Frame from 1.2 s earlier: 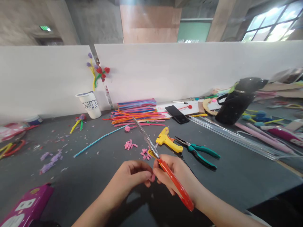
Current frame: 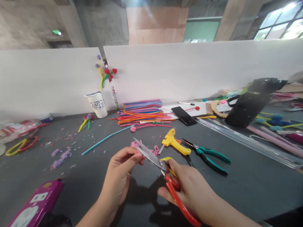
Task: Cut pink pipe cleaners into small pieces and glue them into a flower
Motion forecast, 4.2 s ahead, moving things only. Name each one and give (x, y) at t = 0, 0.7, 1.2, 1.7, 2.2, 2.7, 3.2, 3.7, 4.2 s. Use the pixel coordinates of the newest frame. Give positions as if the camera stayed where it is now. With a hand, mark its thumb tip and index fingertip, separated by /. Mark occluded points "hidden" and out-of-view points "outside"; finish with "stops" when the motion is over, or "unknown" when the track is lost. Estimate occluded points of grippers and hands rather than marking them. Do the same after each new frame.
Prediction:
red and yellow handled scissors: (165, 172) (166, 174) (166, 173) (171, 170) (171, 161) (176, 156) (175, 154) (170, 158) (176, 158)
small pink pipe cleaner piece: (140, 152) (135, 151) (135, 150) (142, 154) (160, 175) hidden hidden hidden hidden
left hand: (141, 154)/(140, 155) (139, 154)/(139, 154) (138, 154)/(138, 154) (144, 156)/(145, 158) (158, 177)/(160, 183) (147, 164)/(148, 169) (130, 149)/(135, 150) (139, 148)/(143, 149) (145, 147)/(146, 149)
right hand: (161, 188)/(171, 178) (160, 185)/(170, 179) (163, 182)/(173, 181) (165, 180)/(176, 181) (160, 168)/(164, 172) (166, 162)/(171, 166) (166, 162)/(174, 164) (168, 166)/(181, 169) (170, 165)/(184, 169)

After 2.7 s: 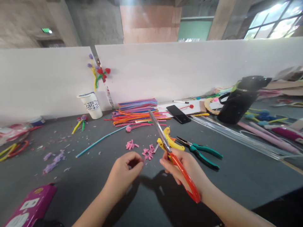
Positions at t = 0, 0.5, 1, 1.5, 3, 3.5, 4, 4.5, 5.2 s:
red and yellow handled scissors: (170, 154) (169, 152) (164, 156) (170, 156) (165, 159) (173, 163) (189, 160) (195, 168) (179, 176)
small pink pipe cleaner piece: hidden hidden hidden (140, 145) (152, 168) (161, 185) (159, 181) (152, 184) (163, 182)
left hand: (142, 164)/(143, 168) (126, 149)/(130, 150) (134, 148)/(139, 148) (139, 146)/(141, 149) (156, 170)/(153, 172) (163, 186)/(163, 190) (159, 181)/(160, 190) (152, 184)/(152, 194) (166, 183)/(159, 191)
right hand: (160, 160)/(165, 165) (160, 160)/(168, 162) (162, 164)/(175, 167) (165, 163)/(177, 166) (154, 173)/(157, 174) (170, 180)/(177, 194) (187, 158)/(184, 184) (200, 161)/(189, 202) outside/(182, 223)

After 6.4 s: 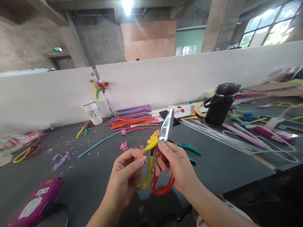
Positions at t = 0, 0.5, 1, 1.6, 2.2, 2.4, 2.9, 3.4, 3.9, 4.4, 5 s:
red and yellow handled scissors: (160, 150) (159, 153) (151, 168) (152, 165) (151, 157) (147, 151) (157, 159) (156, 168) (154, 174) (154, 171) (153, 177)
small pink pipe cleaner piece: (144, 159) (138, 173) (145, 186) (138, 184) (137, 170) (134, 159) (136, 150) (132, 153) (129, 152) stops
left hand: (144, 158)/(143, 163) (137, 173)/(140, 176) (146, 185)/(145, 190) (137, 183)/(139, 188) (137, 167)/(137, 174) (137, 160)/(134, 165) (136, 151)/(137, 153) (132, 150)/(132, 154) (130, 154)/(133, 155) (125, 148)/(132, 153) (132, 154)/(131, 160)
right hand: (160, 142)/(158, 156) (158, 146)/(157, 162) (146, 161)/(155, 176) (149, 156)/(152, 174) (156, 147)/(152, 157) (152, 176)/(146, 167) (149, 165)/(155, 168) (149, 180)/(161, 177) (148, 184)/(160, 179) (148, 178)/(159, 184) (150, 188)/(154, 185)

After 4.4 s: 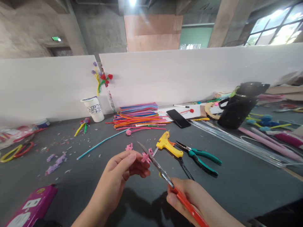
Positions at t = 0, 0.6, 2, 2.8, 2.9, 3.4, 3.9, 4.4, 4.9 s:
red and yellow handled scissors: (171, 185) (170, 193) outside hidden hidden outside (137, 209) (161, 155) (157, 156)
small pink pipe cleaner piece: (142, 162) (143, 163) hidden hidden hidden hidden outside (146, 167) (141, 167)
left hand: (136, 154)/(145, 162) (145, 163)/(145, 171) outside unknown
right hand: (164, 194)/(179, 203) (168, 208)/(173, 205) outside unknown

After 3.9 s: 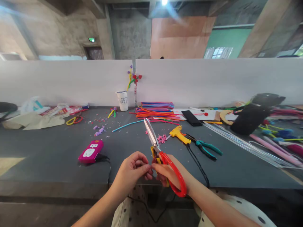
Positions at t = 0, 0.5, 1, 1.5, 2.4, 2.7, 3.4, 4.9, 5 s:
red and yellow handled scissors: (159, 154) (176, 133) (172, 135) (172, 139) (168, 144) (169, 149) stops
small pink pipe cleaner piece: (151, 166) (165, 139) (160, 139) (161, 141) (152, 131) (151, 129) stops
left hand: (152, 165)/(148, 165) (165, 142)/(166, 140) (162, 140)/(160, 140) (163, 142)/(161, 144) (154, 132)/(153, 134) (152, 130)/(152, 130) stops
right hand: (151, 164)/(154, 168) (166, 136)/(170, 145) (161, 138)/(162, 142) (162, 141)/(163, 144) (165, 152)/(171, 148) (164, 154)/(171, 153) stops

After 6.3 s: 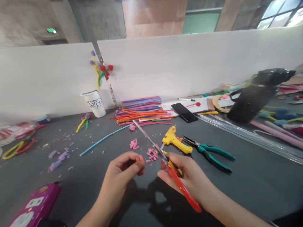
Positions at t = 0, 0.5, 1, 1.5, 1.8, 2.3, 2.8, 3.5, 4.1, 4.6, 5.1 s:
red and yellow handled scissors: (167, 165) (163, 176) (163, 175) (162, 175) (163, 174) (168, 157) (163, 167) (167, 176) stops
small pink pipe cleaner piece: (142, 159) (130, 154) (128, 154) (128, 153) (128, 153) (158, 177) (157, 180) (133, 153) stops
left hand: (143, 163)/(142, 163) (133, 157)/(132, 157) (132, 157)/(132, 158) (132, 156)/(132, 158) (131, 155)/(131, 155) (160, 177)/(161, 184) (159, 184)/(161, 185) (136, 156)/(136, 158) (135, 156)/(136, 158) (135, 156)/(137, 157) (135, 156)/(136, 161)
right hand: (158, 175)/(169, 176) (158, 186)/(166, 179) (158, 185)/(167, 180) (158, 186)/(168, 182) (159, 182)/(171, 180) (156, 169)/(157, 172) (158, 177)/(162, 178) (163, 187)/(171, 179) (159, 186)/(168, 178) (160, 185)/(171, 177) (160, 186)/(173, 180)

